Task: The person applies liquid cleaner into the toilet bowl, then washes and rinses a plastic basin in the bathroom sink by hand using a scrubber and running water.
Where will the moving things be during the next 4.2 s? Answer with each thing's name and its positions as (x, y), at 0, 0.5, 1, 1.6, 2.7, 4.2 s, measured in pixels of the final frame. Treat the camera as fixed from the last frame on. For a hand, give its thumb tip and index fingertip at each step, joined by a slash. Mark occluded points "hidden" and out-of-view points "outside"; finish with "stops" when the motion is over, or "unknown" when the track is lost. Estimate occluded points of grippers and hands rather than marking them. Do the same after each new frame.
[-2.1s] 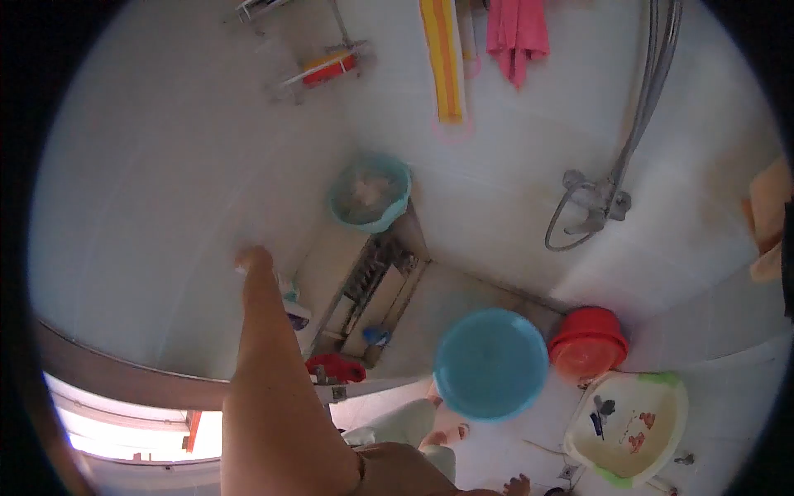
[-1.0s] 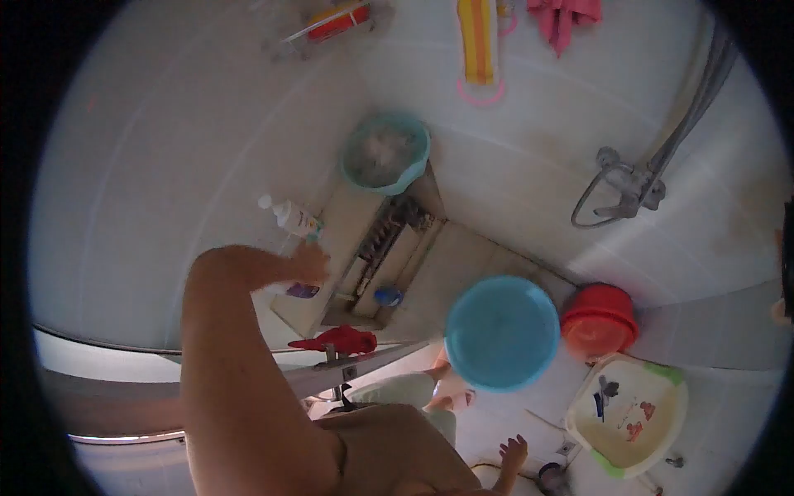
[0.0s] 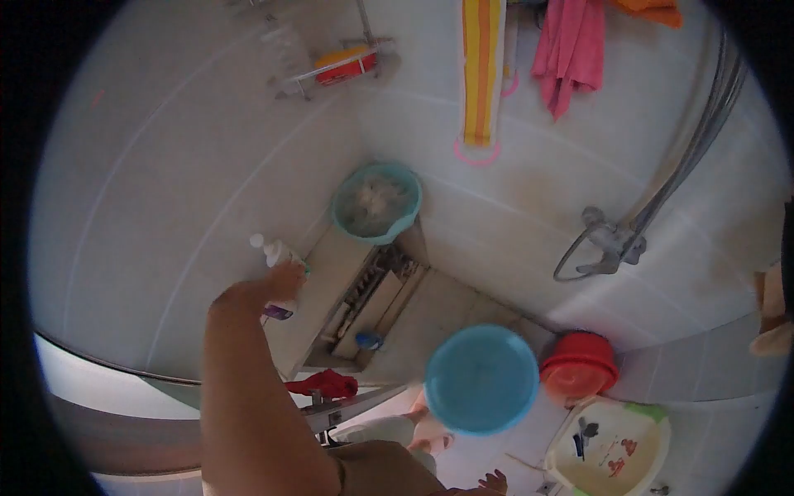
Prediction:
translucent plastic container: (285, 52) (291, 52) (329, 49) outside outside hidden
left hand: (293, 293)/(298, 275) (307, 27)/(265, 19) (346, 39)/(333, 2) outside/(579, 492) outside (332, 239)/(323, 219)
right hand: (495, 472)/(486, 477) (486, 477)/(481, 472) (482, 481)/(486, 477) outside outside outside

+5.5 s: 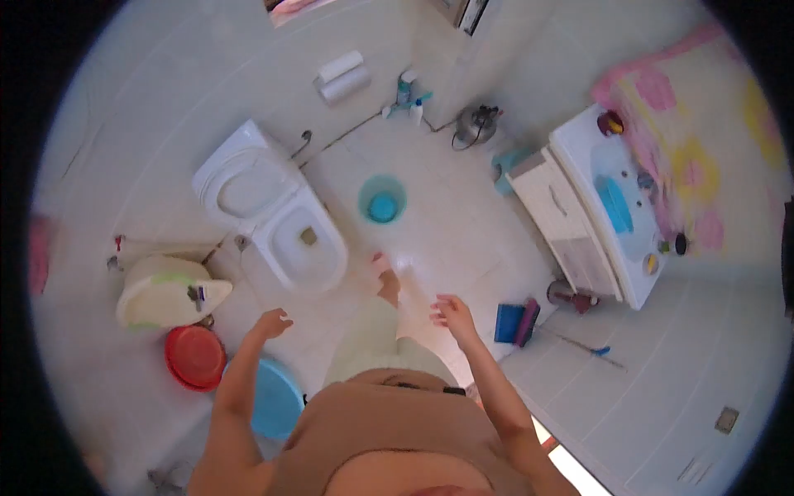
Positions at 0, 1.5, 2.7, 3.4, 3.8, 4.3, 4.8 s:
teal waste bin: (382, 200) (384, 162) (366, 205) (366, 205) (366, 205) (366, 205) hidden
white-framed frosted glass door: (348, 493) (348, 493) (348, 493) (348, 493) (348, 493) (348, 493) outside
left hand: (291, 328)/(285, 318) (378, 177)/(370, 181) (367, 236)/(369, 233) (326, 276)/(327, 277) (378, 313)/(376, 308) (310, 437)/(307, 434) (265, 482)/(258, 493)
right hand: (442, 309)/(439, 303) (385, 185)/(384, 184) (382, 208)/(384, 206) (441, 223)/(443, 215) (471, 241)/(468, 236) (320, 300)/(321, 294) (241, 362)/(242, 363)

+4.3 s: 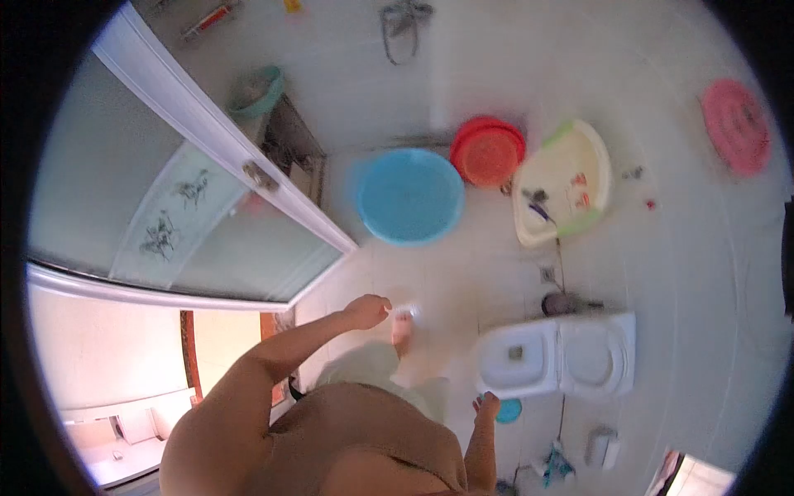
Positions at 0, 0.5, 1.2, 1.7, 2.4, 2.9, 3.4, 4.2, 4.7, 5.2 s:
small teal plastic basin: (257, 93) (257, 93) (257, 93) (261, 92) (359, 130) (384, 181) (400, 192) (453, 217) (508, 291) (537, 308)
crumpled pale plastic wrap: hidden (263, 71) (259, 71) (236, 62) hidden hidden hidden hidden hidden hidden
white-framed frosted glass door: (174, 211) (192, 189) (265, 147) stops
left hand: (386, 315)/(388, 309) (349, 160)/(341, 137) (261, 80)/(247, 72) (233, 73)/(225, 69) (331, 109)/(325, 114) (375, 173)/(367, 162) (394, 185)/(386, 183) (436, 197)/(438, 198) (504, 273)/(502, 276) (545, 301)/(539, 299)
right hand: (487, 392)/(489, 390) (480, 251)/(478, 248) (317, 100)/(315, 101) (271, 77)/(275, 82) (375, 117)/(374, 125) (439, 235)/(438, 241) (441, 255)/(440, 257) (446, 330)/(446, 330) (446, 382)/(445, 381) (426, 393)/(427, 392)

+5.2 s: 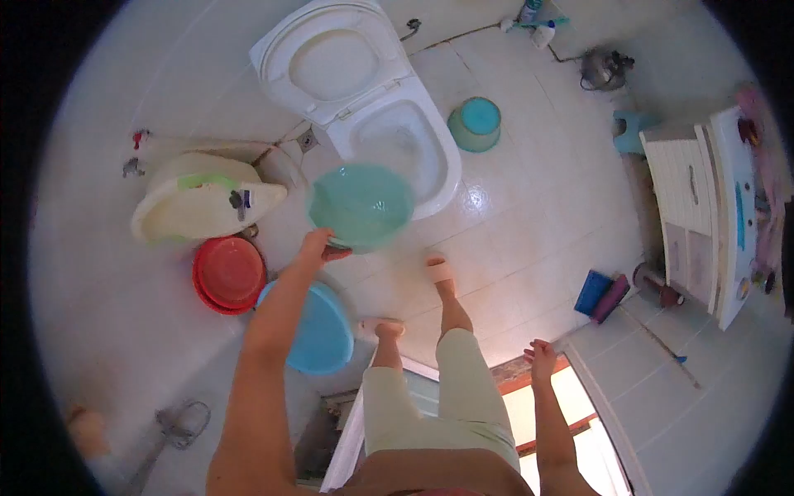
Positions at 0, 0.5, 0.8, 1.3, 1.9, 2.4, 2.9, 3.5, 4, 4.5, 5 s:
small teal plastic basin: (360, 207) (350, 162) (333, 166) (288, 371) outside outside outside outside stops
left hand: (333, 232)/(339, 234) (344, 129)/(334, 128) (336, 137)/(326, 134) (297, 408)/(299, 400) outside outside outside outside outside outside outside
right hand: (537, 344)/(535, 340) (528, 353)/(526, 349) (527, 347)/(526, 345) (496, 354)/(499, 348) (326, 432)/(329, 425) (335, 427)/(342, 419) (324, 432)/(329, 423) (314, 441)/(314, 434) (311, 447)/(311, 439) (310, 451)/(311, 444) (322, 452)/(323, 445)

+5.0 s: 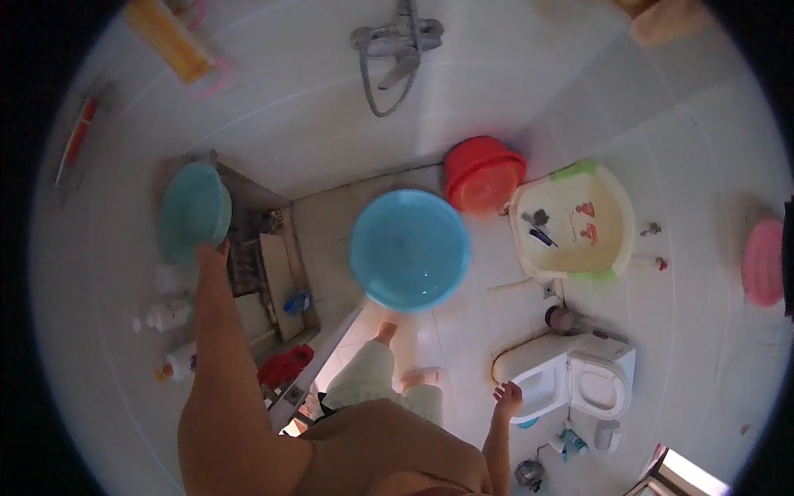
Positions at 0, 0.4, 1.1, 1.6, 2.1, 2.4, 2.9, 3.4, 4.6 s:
small teal plastic basin: (195, 212) (219, 207) stops
white toilet cleaner bottle: hidden hidden (557, 439) (557, 439) (557, 439) (557, 439) (557, 439) (557, 439) (530, 452)
left hand: (199, 233)/(208, 234) (318, 244)/(308, 245) (489, 392)/(486, 388) (492, 398)/(492, 396) (562, 443)/(561, 441) (543, 450)/(543, 449) (545, 451)/(545, 450) (545, 451)/(545, 450) (563, 453)/(572, 446)
right hand: (509, 385)/(508, 382) (508, 401)/(507, 398) outside (542, 485)/(541, 482) (563, 461)/(562, 461) (571, 447)/(570, 450) (574, 451)/(575, 449) (591, 440)/(595, 436) (574, 458)/(573, 460)

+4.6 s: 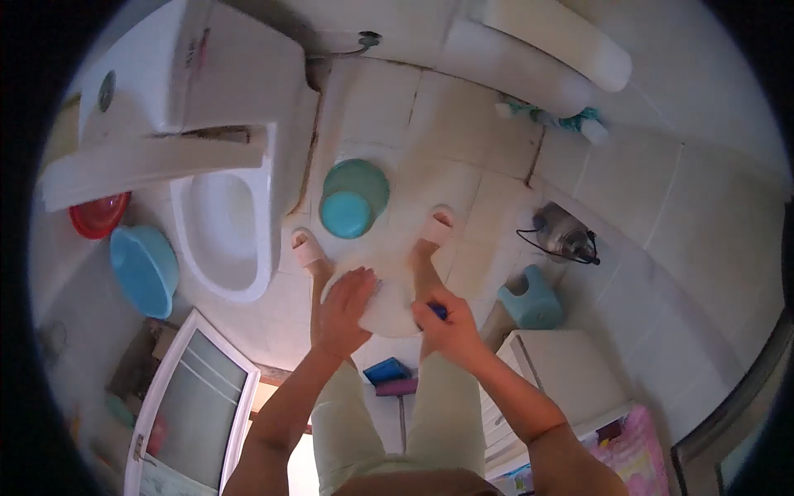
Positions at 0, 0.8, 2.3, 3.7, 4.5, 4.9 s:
white toilet cleaner bottle: (382, 306) (246, 338) (270, 217) (249, 312) (250, 296) (238, 339)
blue bottle cap: (435, 311) (150, 382) (242, 398) (231, 401) (152, 365) (165, 414)
left hand: (377, 308)/(370, 274) (179, 389)/(171, 362) (225, 231)/(218, 219) (216, 315)/(216, 308) (175, 367)/(160, 328) (165, 427)/(157, 392)
right hand: (414, 308)/(423, 313) (135, 402)/(126, 377) (209, 406)/(217, 392) (199, 409)/(207, 396) (136, 389)/(127, 371) (153, 437)/(140, 419)

